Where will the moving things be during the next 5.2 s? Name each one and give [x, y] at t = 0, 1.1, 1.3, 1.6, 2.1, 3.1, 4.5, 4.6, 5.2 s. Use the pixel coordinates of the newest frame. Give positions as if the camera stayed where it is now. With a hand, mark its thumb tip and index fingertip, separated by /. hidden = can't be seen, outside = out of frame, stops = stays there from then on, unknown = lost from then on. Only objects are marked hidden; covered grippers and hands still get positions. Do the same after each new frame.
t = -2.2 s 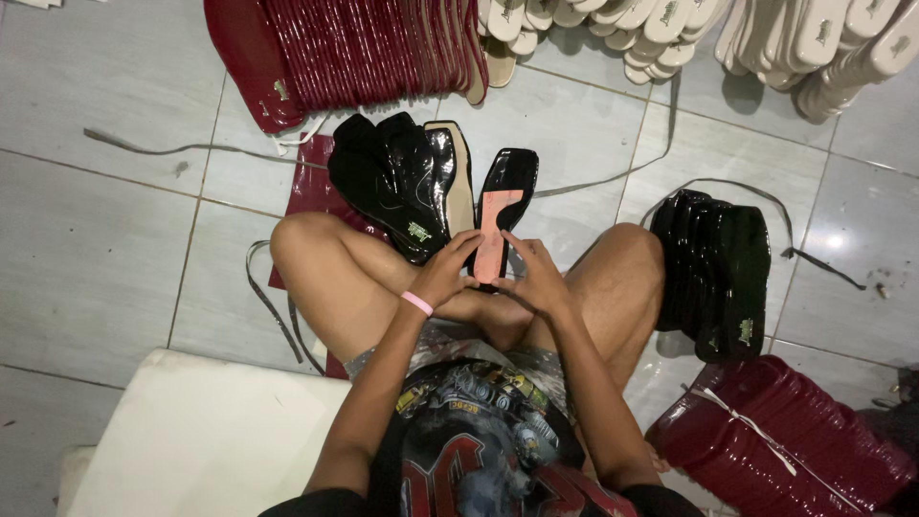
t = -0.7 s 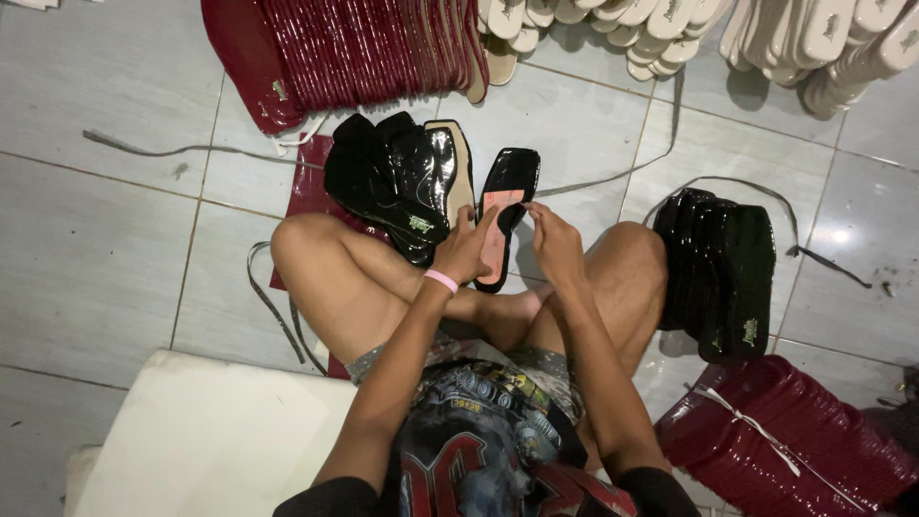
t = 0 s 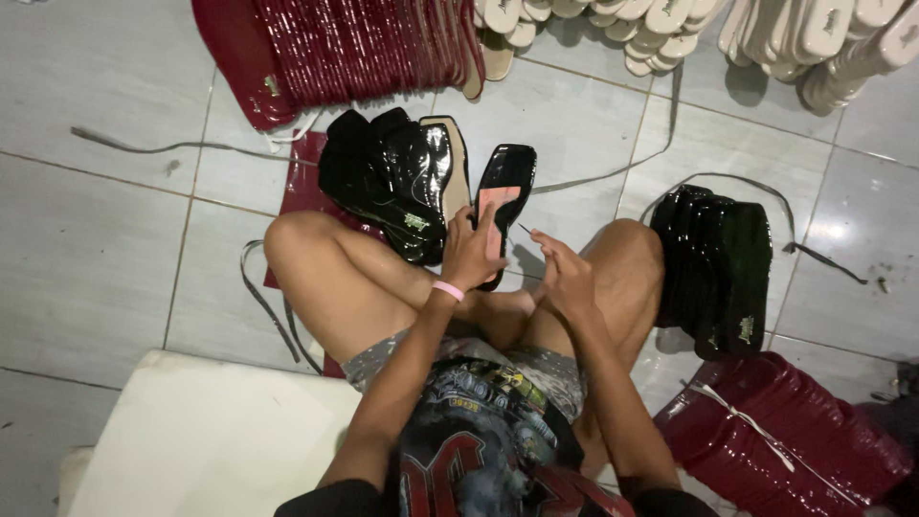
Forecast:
pink template card: [491, 227] [458, 229] [463, 228] [460, 226] [459, 235] [490, 236] stops
glossy black insole: hidden [473, 200] [471, 201] [475, 204] [501, 219] stops
left hand: [503, 261]/[490, 203] [473, 246]/[472, 243] [472, 241]/[472, 243] [469, 237]/[468, 238] [469, 239]/[461, 235] [483, 284]/[472, 228] [484, 281]/[483, 249] [485, 274]/[483, 248] [483, 274]/[500, 206]
right hand: [546, 248]/[538, 236] [479, 247]/[490, 232] [480, 245]/[485, 238] [480, 249]/[486, 244] [500, 256]/[518, 265] [505, 263]/[512, 227] [497, 279]/[514, 221] [502, 267]/[523, 220] [537, 219]/[532, 204]

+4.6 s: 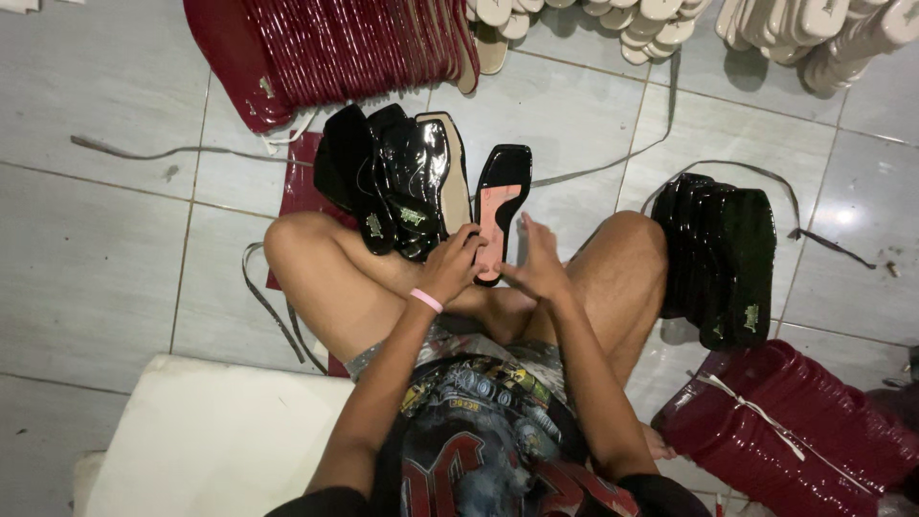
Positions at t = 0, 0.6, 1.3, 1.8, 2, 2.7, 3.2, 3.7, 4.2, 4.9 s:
pink template card: [491, 230] [492, 229] [492, 229] [456, 210] [360, 190] [492, 231] stops
glossy black insole: [498, 213] [498, 213] [498, 213] [489, 189] [364, 162] [330, 177] stops
left hand: [485, 270]/[483, 243] [483, 269]/[498, 201] [485, 269]/[498, 200] [478, 233]/[470, 190] [392, 201]/[356, 172] [479, 283]/[478, 225] [475, 283]/[479, 239] [474, 283]/[478, 238] [482, 271]/[483, 237] [483, 273]/[497, 203]
right hand: [502, 262]/[522, 214] [535, 212]/[529, 198] [533, 239]/[522, 228] [574, 219]/[562, 214] [573, 216]/[562, 211] [497, 266]/[504, 220] [497, 272]/[497, 224] [496, 272]/[496, 223] [535, 218]/[532, 209] [523, 209]/[518, 195]

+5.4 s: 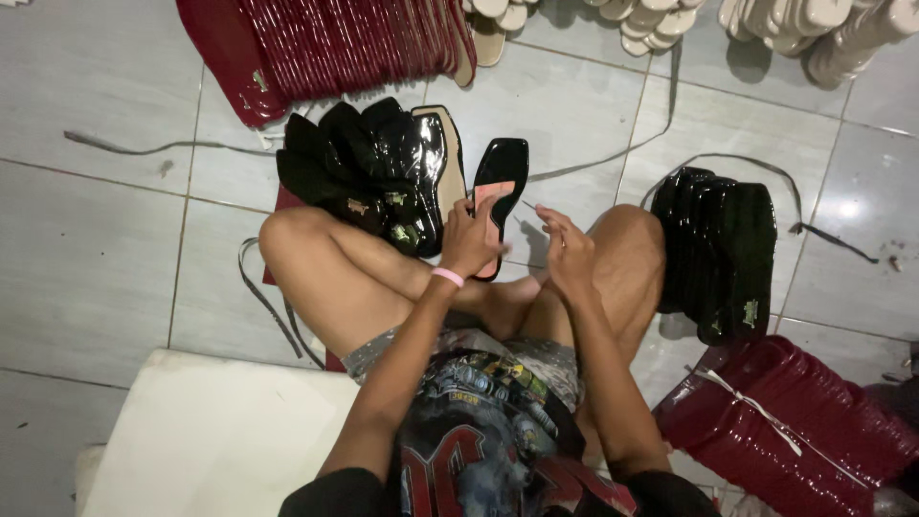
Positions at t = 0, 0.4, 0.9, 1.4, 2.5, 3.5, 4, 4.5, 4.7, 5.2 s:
pink template card: [488, 223] [481, 214] [474, 217] [325, 202] [482, 231] [484, 229] [485, 230] [484, 230] [485, 227] [484, 218]
thin marking pen: [533, 207] [543, 201] [543, 204] [546, 201] hidden hidden hidden [515, 202] [509, 202] [528, 207]
glossy black insole: [497, 207] [496, 204] [491, 207] [312, 166] [315, 175] stops
left hand: [499, 255]/[491, 198] [505, 235]/[466, 200] [489, 231]/[478, 194] [320, 209]/[317, 206] [473, 282]/[476, 229] [473, 281]/[480, 229] [480, 264]/[479, 232] [479, 265]/[489, 201] [478, 264]/[489, 201] [498, 238]/[481, 201]
right hand: [552, 223]/[541, 211] [567, 208]/[553, 203] [569, 207]/[557, 202] [571, 206]/[557, 205] [492, 271]/[495, 219] [490, 268]/[493, 218] [544, 209]/[537, 203] [524, 208]/[518, 196] [516, 214]/[508, 195] [549, 216]/[538, 208]

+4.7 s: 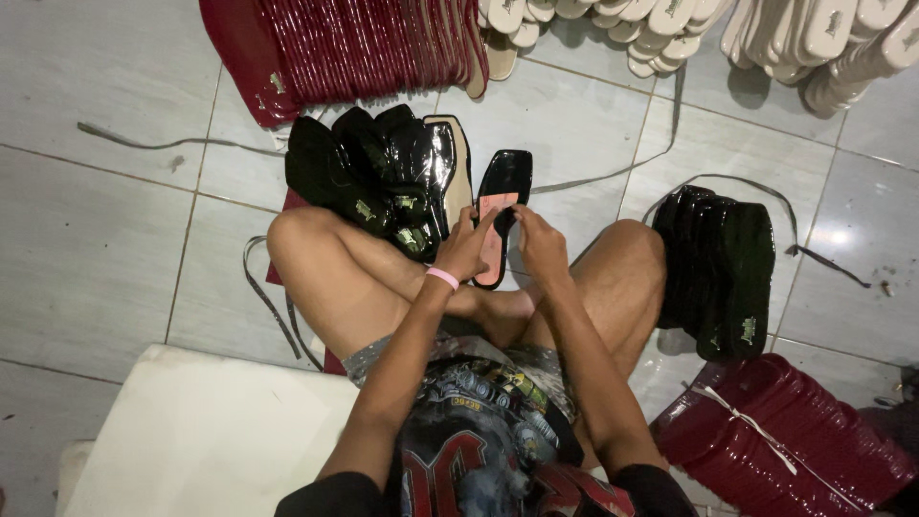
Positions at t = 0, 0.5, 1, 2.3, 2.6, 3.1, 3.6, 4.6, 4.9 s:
pink template card: [490, 236] [489, 227] [352, 179] [488, 241] [489, 240] [490, 239] [490, 240] [467, 220] [392, 185]
thin marking pen: [515, 211] [534, 217] [550, 206] hidden hidden hidden [521, 218] [544, 223] [550, 220]
glossy black insole: [500, 217] [500, 217] [363, 147] [354, 175] stops
glossy black insole: hidden hidden [498, 222] [497, 224] [498, 223] [499, 224] [499, 224] [492, 225] [458, 212]
left hand: [482, 271]/[495, 210] [502, 246]/[487, 209] [366, 196]/[361, 196] [474, 288]/[480, 245] [476, 288]/[482, 248] [480, 269]/[481, 248] [480, 269]/[493, 215] [485, 234]/[466, 219] [431, 223]/[406, 213]
right hand: [522, 223]/[514, 204] [555, 227]/[544, 218] [577, 217]/[565, 211] [493, 286]/[499, 236] [493, 285]/[499, 236] [540, 227]/[535, 223] [529, 224]/[525, 213] [572, 230]/[561, 223] [582, 231]/[569, 226]

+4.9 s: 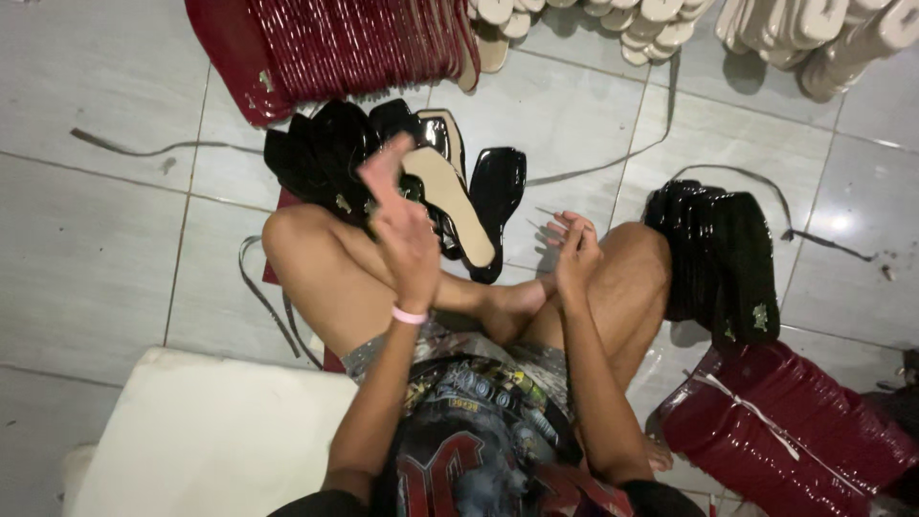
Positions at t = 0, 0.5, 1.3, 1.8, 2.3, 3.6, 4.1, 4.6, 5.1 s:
pink template card: [385, 180] [414, 227] [477, 227] stops
thin marking pen: [547, 213] hidden hidden hidden hidden hidden [530, 208] [517, 204] [528, 212]
glossy black insole: [452, 205] [451, 210] [352, 182] stops
left hand: [426, 217]/[400, 208] [432, 248]/[428, 240] [485, 236]/[472, 221] [482, 283]/[477, 230] [471, 280]/[475, 229] [466, 275]/[479, 236] [475, 254]/[483, 218] [475, 258]/[487, 200] [479, 256]/[483, 201]
right hand: [578, 223]/[566, 218] [469, 247]/[484, 235] [511, 229]/[513, 221] [496, 261]/[503, 234] [491, 275]/[496, 226] [488, 274]/[494, 223] [545, 212]/[536, 211] [523, 207]/[519, 197] [549, 223]/[538, 215]

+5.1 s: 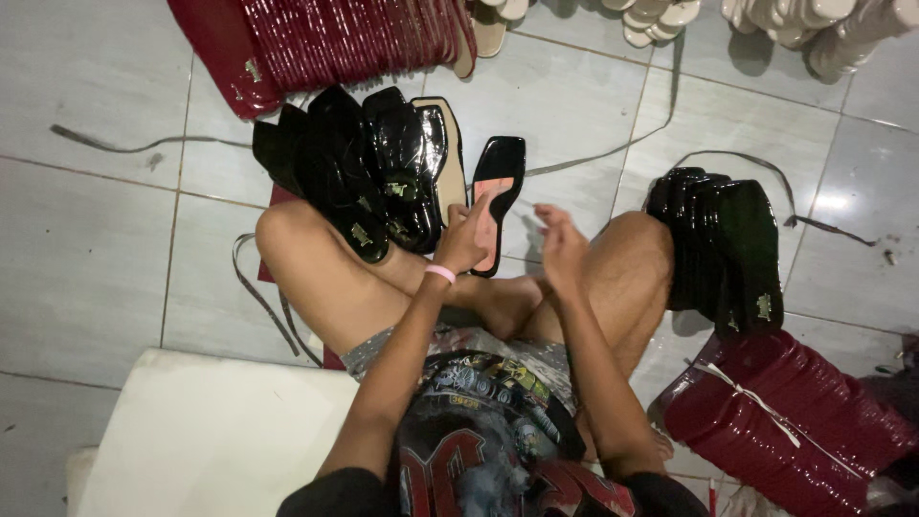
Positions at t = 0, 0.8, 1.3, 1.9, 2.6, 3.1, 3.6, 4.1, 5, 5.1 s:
pink template card: [485, 223] [403, 177] [490, 222] [487, 228] [487, 230] [487, 230] [490, 228] [488, 230] [489, 222] [488, 218]
glossy black insole: [494, 204] [359, 164] stops
left hand: [480, 250]/[484, 193] [404, 222]/[399, 219] [471, 270]/[474, 229] [469, 271]/[480, 231] [468, 274]/[480, 235] [475, 264]/[482, 235] [472, 259]/[477, 235] [473, 257]/[480, 230] [501, 255]/[479, 227] [500, 251]/[476, 224]
right hand: [553, 217]/[541, 208] [577, 207]/[562, 206] [499, 262]/[503, 217] [494, 270]/[498, 222] [494, 274]/[497, 226] [494, 274]/[498, 224] [546, 207]/[542, 200] [529, 208]/[525, 201] [564, 213]/[553, 206] [566, 214]/[554, 207]

